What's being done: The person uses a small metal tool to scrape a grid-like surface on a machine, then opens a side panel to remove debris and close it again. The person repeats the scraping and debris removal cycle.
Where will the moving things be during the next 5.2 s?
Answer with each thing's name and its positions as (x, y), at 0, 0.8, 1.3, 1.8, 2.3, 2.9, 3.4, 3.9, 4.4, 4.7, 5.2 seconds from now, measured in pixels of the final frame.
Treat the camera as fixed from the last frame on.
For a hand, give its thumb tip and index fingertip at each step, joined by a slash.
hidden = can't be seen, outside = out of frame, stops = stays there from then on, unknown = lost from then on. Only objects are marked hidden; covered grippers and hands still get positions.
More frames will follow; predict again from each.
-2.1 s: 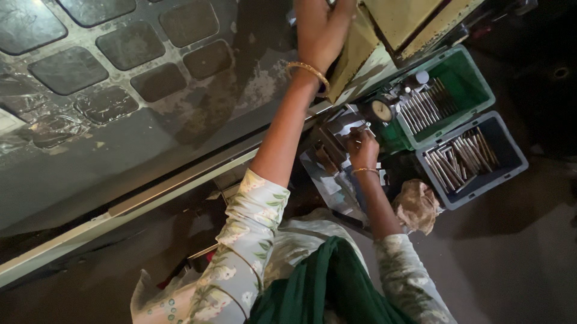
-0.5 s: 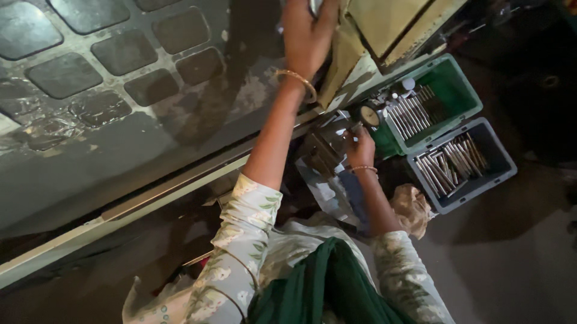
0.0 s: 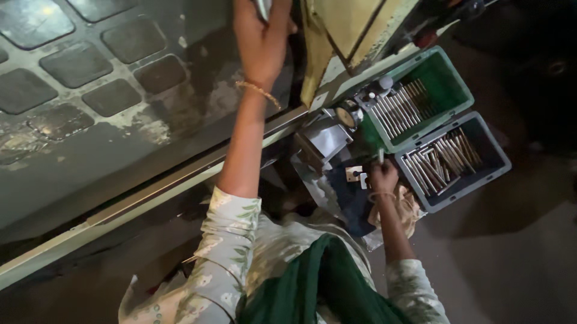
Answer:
shiny machined steel rod: (381, 157) (352, 170) (319, 159) (304, 169) (314, 165) (381, 180) (408, 185) (366, 164) (293, 159) (279, 165) (283, 166)
small flat metal snap gauge: (363, 180) (335, 184) (309, 167) (306, 169) (314, 164) (349, 181) (365, 188) stops
metal snap gauge with keyhole notch: (353, 174) (353, 174) (353, 174) (353, 174) (353, 174) (353, 174) (358, 172) (347, 177) (294, 167) stops
left hand: outside (329, 172)/(331, 181) (296, 155)/(308, 159) (295, 151)/(307, 160) (307, 150)/(317, 163) (356, 166)/(353, 174) (352, 179)/(355, 165) (345, 169)/(347, 165) (280, 154)/(291, 156) (273, 154)/(282, 155) (277, 151)/(290, 156)
right hand: (376, 162)/(374, 165) (343, 193)/(344, 175) (326, 171)/(325, 152) (317, 175)/(315, 165) (327, 173)/(324, 166) (371, 179)/(371, 187) (394, 188)/(400, 195) (368, 178)/(372, 168) (303, 167)/(301, 154) (292, 170)/(290, 160) (299, 170)/(295, 164)

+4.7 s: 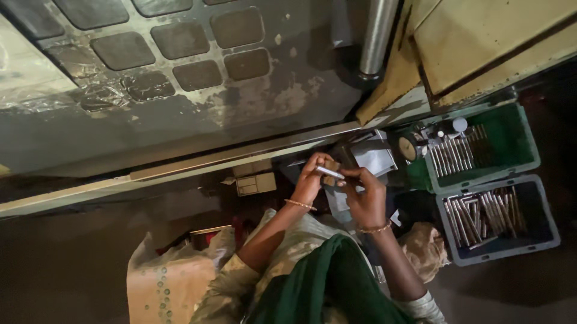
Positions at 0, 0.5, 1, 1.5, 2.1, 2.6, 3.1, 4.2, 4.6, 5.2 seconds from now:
shiny machined steel rod: (331, 173) (334, 175) (354, 178) (370, 193) (457, 144) (415, 134) hidden hidden hidden hidden
metal snap gauge with keyhole notch: (331, 174) (337, 174) (360, 176) (381, 185) (344, 179) (344, 182) (362, 192) (404, 195) (404, 195) hidden
dull brownish steel rod: hidden hidden hidden hidden hidden hidden hidden hidden (526, 214) (443, 86)
left hand: (322, 158)/(331, 161) (331, 157)/(340, 165) (355, 158)/(361, 168) (378, 169)/(379, 181) (339, 163)/(340, 172) (340, 167)/(341, 177) (361, 179)/(359, 181) (391, 179)/(397, 175) (318, 160)/(321, 154) (249, 149)/(232, 125)
right hand: (343, 181)/(344, 171) (350, 183)/(347, 176) (362, 184)/(361, 179) (364, 205)/(363, 204) (450, 141)/(451, 140) (420, 140)/(420, 141) (421, 139)/(415, 133) (489, 195)/(497, 201) (524, 221)/(548, 213) (405, 135)/(423, 94)

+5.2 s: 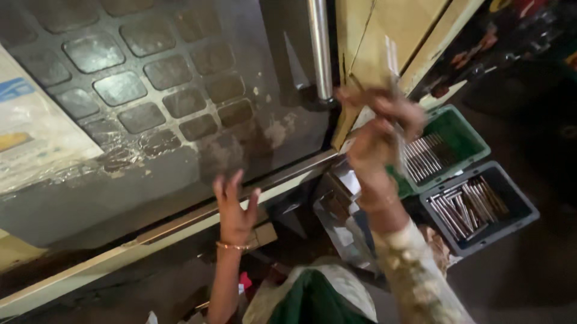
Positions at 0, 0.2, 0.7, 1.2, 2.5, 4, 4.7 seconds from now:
dull brownish steel rod: (395, 99) (274, 65) (260, 12) (259, 19) stops
left hand: (257, 190)/(240, 172) (217, 159)/(196, 144) (160, 31)/outside (188, 42)/(154, 11) (186, 45)/(158, 19) stops
right hand: (381, 135)/(385, 107) (260, 38)/(260, 22) (247, 19)/(247, 11) (245, 18)/(246, 12) (242, 22)/(244, 18) stops

